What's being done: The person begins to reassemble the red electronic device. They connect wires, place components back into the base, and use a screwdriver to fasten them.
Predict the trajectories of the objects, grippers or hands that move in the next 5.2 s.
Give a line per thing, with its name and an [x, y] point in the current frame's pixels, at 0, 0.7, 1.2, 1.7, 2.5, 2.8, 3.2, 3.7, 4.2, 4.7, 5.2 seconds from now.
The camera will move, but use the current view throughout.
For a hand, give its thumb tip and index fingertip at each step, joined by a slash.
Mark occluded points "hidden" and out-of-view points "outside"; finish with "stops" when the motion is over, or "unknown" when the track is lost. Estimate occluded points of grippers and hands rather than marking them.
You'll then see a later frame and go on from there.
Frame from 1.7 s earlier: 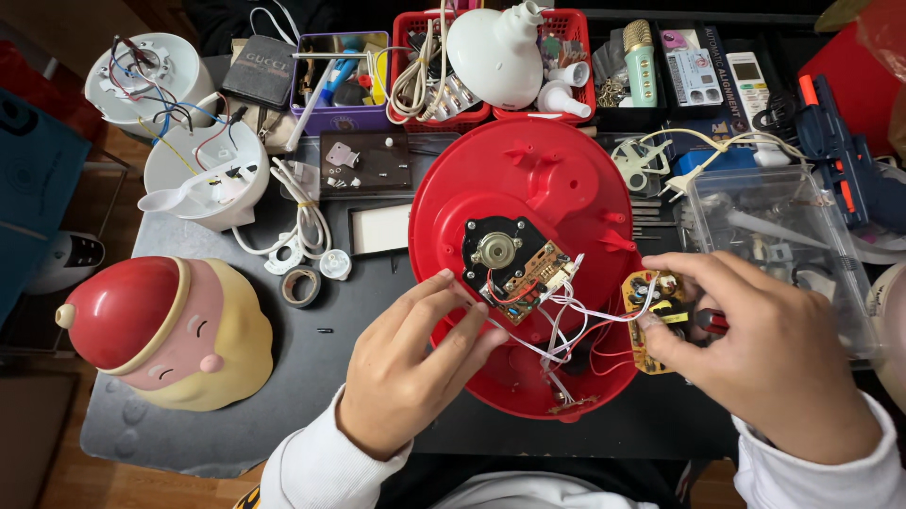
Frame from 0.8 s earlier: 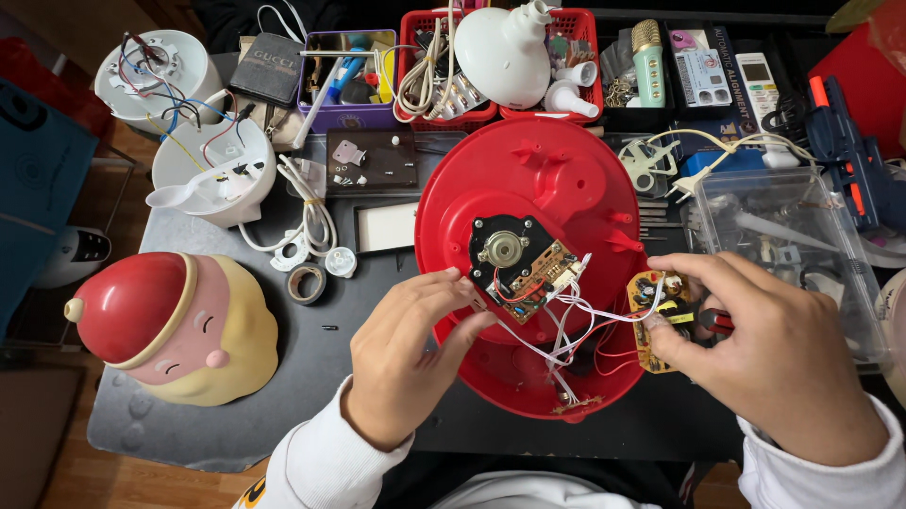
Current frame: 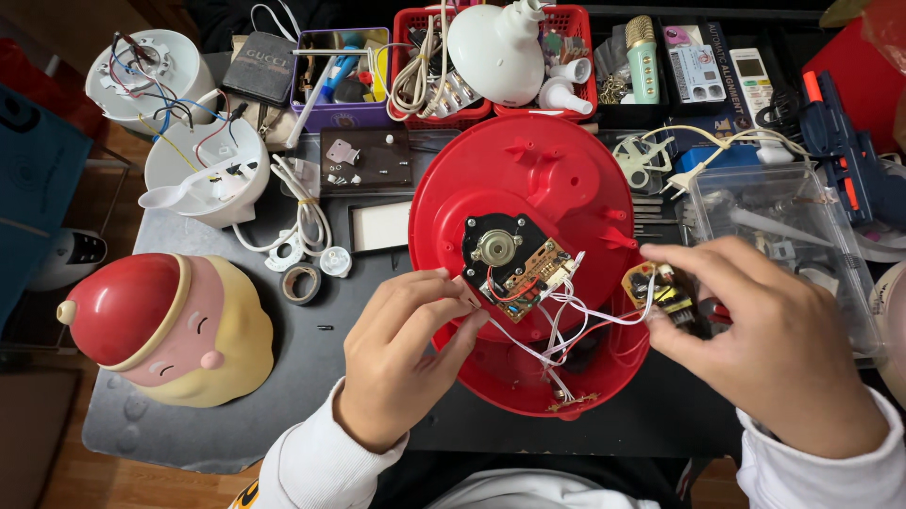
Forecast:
red plastic cover with black motor: [520, 225] [523, 224] [522, 226] [500, 230] [475, 212] [473, 210] [484, 217] [496, 230] [488, 225] [491, 227] [497, 228]
yellow-brown power circuit board: [662, 298] [658, 314] [655, 345] [662, 314] [703, 308] [712, 302] [797, 261] [812, 250] [734, 305] [669, 315] [641, 313]
small narrow sensor board on white wire: [466, 293] [463, 299] [462, 304] [451, 321] [457, 331] [457, 336] [465, 338] [477, 349] [475, 337] [471, 332] [470, 326]
screwdriver with red and black handle: [715, 312] hidden hidden hidden [769, 326] [773, 328] [804, 342] [848, 362] [797, 335] [713, 314] [694, 307]
left hand: [486, 307]/[465, 309] [481, 308]/[407, 215] [482, 310]/[432, 212] [474, 329]/[415, 216] [480, 331]/[379, 233] [479, 333]/[374, 238] [489, 338]/[386, 238] [501, 353]/[399, 246] [498, 343]/[398, 242] [493, 345]/[400, 241] [491, 340]/[408, 244]
right hand: [659, 311]/[647, 249] [653, 329]/[631, 266] [640, 342]/[627, 299] [652, 332]/[630, 277] [682, 317]/[665, 255] [696, 313]/[682, 246] [746, 281]/[765, 270] [772, 264]/[808, 297] [687, 332]/[711, 271] [645, 318]/[637, 274] [638, 320]/[631, 268]

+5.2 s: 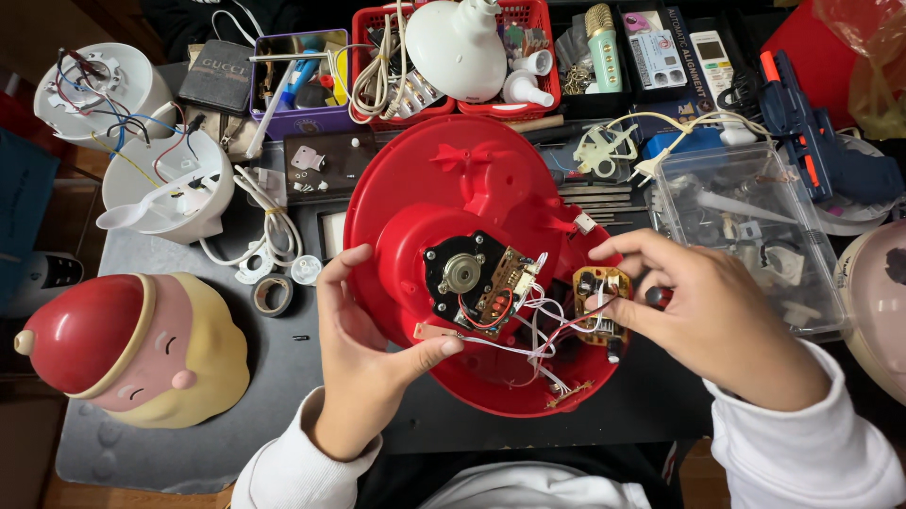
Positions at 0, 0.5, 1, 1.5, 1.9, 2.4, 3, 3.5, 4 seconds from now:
yellow-brown power circuit board: [603, 307] [586, 317] [568, 307] [551, 309] stops
screwdriver with red and black handle: [658, 297] [639, 303] [635, 347] [621, 351] [610, 354] [596, 358] [614, 356] [613, 362] [611, 365]
left hand: [455, 344]/[368, 253] [447, 337]/[371, 245] [450, 336]/[374, 245] [457, 344]/[375, 249] [459, 347]/[374, 249] [467, 348]/[379, 256] [461, 345]/[380, 259] [460, 342]/[383, 265] [460, 339]/[389, 274]
right hand: [606, 313]/[597, 262] [596, 311]/[586, 278] [571, 320]/[573, 316] [522, 341]/[513, 328] [524, 346]/[511, 328] [482, 378]/[471, 370] [484, 372]/[472, 339] [485, 372]/[470, 345] [483, 383]/[468, 348]

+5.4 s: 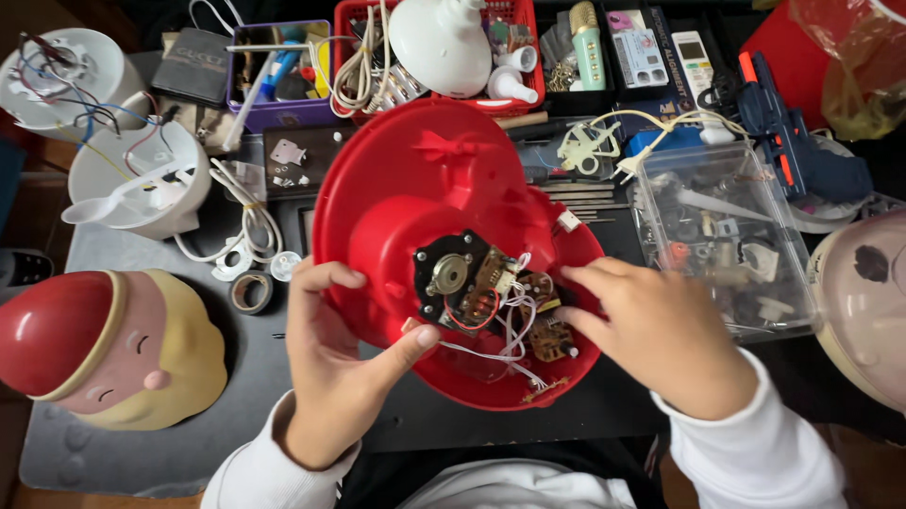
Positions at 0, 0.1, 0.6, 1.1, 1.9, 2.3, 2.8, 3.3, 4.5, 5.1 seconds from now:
red plastic cover with black motor: [425, 223] [419, 223] [418, 223] [420, 224] [442, 244] [436, 251] [435, 248] [422, 245] [449, 212] [447, 221]
yellow-brown power circuit board: [546, 320] [545, 320] [541, 321] [621, 276] [655, 267] [666, 249] [470, 286] [371, 292] [586, 314] [577, 322]
small narrow sensor board on white wire: [416, 328] [413, 329] [416, 333] [408, 327] [424, 336] [427, 342] [428, 345] hidden [403, 300] [406, 308]
screwdriver with red and black handle: hidden hidden hidden [672, 288] [744, 296] [793, 302] [645, 249] [489, 240] hidden hidden
left hand: [430, 329]/[357, 284] [428, 331]/[354, 286] [434, 337]/[356, 291] [426, 328]/[354, 285] [443, 340]/[378, 292] [447, 348]/[387, 296] [446, 352]/[390, 296] [444, 360]/[392, 296] [418, 302]/[368, 254] [418, 309]/[371, 261]
right hand: [564, 317]/[566, 272] [547, 324]/[558, 282] [521, 318]/[566, 306] [603, 295]/[647, 263] [630, 274]/[682, 241] [625, 278]/[749, 220] [529, 325]/[543, 199] [459, 318]/[376, 246] [578, 340]/[591, 303] [472, 372]/[481, 362]

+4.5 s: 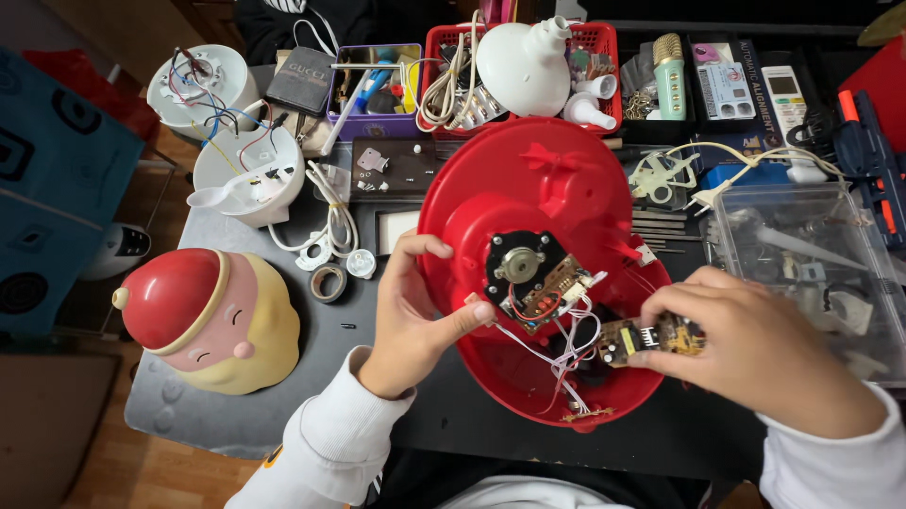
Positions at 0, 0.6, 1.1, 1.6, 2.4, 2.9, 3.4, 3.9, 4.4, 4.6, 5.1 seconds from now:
red plastic cover with black motor: [527, 226] [525, 234] [525, 233] [528, 236] [541, 225] [541, 229] [541, 229] [540, 236] stops
small narrow sensor board on white wire: [476, 303] [478, 310] [488, 322] [492, 330] [507, 311] [497, 314] [496, 310] [504, 317] [517, 344] [524, 349] [538, 366]
screwdriver with red and black handle: hidden hidden [538, 371] [547, 381] [557, 362] [546, 362] [548, 371] [555, 375] [564, 399] [572, 408] [581, 425]
left hand: [490, 306]/[447, 257] [489, 313]/[449, 264] [468, 308]/[449, 267] [464, 301]/[452, 268] [478, 280]/[470, 255] [478, 308]/[477, 298] [483, 304]/[481, 303] [494, 315]/[492, 317] [512, 330]/[498, 337] [514, 334]/[503, 344] [533, 377]/[519, 373]
right hand: [635, 367]/[652, 331] [535, 377]/[545, 369] [499, 329]/[512, 351] [500, 336]/[513, 342] [514, 319]/[524, 322] [502, 322]/[519, 333] [507, 330]/[512, 331] [520, 327]/[522, 340] [532, 355]/[541, 371] [539, 369]/[548, 378] [539, 377]/[555, 384]

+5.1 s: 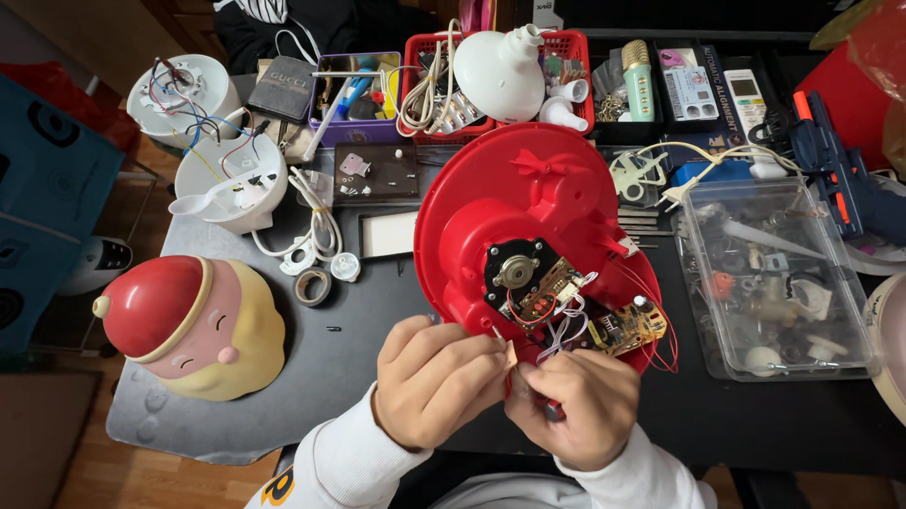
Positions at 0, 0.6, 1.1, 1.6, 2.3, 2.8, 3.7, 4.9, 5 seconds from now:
red plastic cover with black motor: [518, 232] [518, 232] [518, 232] [518, 232] [515, 234] [515, 233] [516, 229] [496, 206] [497, 206]
small narrow sensor board on white wire: [511, 356] [518, 383] [540, 375] [545, 362] [592, 356] [604, 357] [641, 357] [600, 341] [600, 341]
screwdriver with red and black handle: [553, 411] [578, 440] [598, 431] [611, 414] [656, 401] [666, 397] [710, 398] [727, 333] [720, 332]
left hand: [505, 366]/[493, 362] [435, 348]/[399, 322] [353, 334]/[356, 344] [379, 299]/[427, 304] [448, 301]/[442, 263] [449, 308]/[445, 260] [477, 328]/[446, 239] [455, 294]/[437, 266] [457, 295]/[437, 267]
right hand: [513, 368]/[528, 373] [542, 405]/[549, 401] [564, 397]/[574, 398] [571, 385]/[584, 380] [614, 368]/[626, 372] [625, 370]/[639, 375] [659, 364]/[669, 366] [649, 360]/[646, 296] [636, 358]/[638, 290]

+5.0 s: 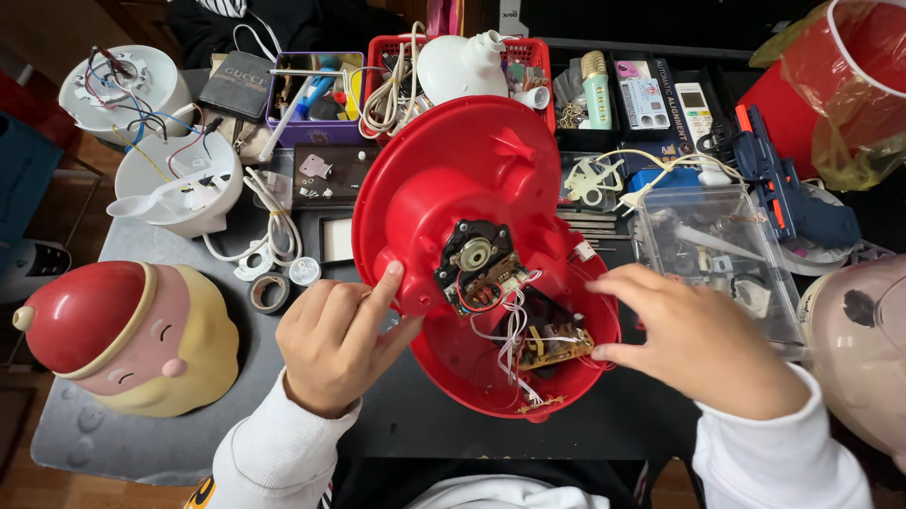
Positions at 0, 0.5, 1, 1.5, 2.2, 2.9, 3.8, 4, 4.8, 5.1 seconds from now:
red plastic cover with black motor: [459, 206] [454, 207] [459, 213] [474, 228] [466, 231] [461, 235] [477, 237] stops
yellow-brown power circuit board: [555, 344] [538, 345] [559, 316] [662, 275] [439, 337] [429, 345] [426, 348] [425, 338] [432, 329] [434, 328]
small narrow sensor board on white wire: [562, 339] [571, 338] [584, 336] [602, 333] hidden hidden hidden hidden hidden hidden
screwdriver with red and black handle: [672, 328] hidden hidden hidden [562, 324] [550, 329] [544, 334] [543, 331] [554, 340] [554, 335]
left hand: [419, 297]/[398, 269] [421, 300]/[397, 270] [416, 290]/[392, 259] [425, 295]/[402, 259] [419, 309]/[408, 263] [404, 307]/[406, 261] [409, 308]/[409, 256] stops
right hand: [596, 355]/[597, 289] [551, 365]/[538, 330] [582, 319]/[561, 298] [681, 279]/[642, 293] [445, 355]/[442, 367] [428, 382]/[421, 379] [425, 384]/[420, 381] [426, 361]/[419, 370] [432, 356]/[422, 353] [436, 355]/[426, 355]

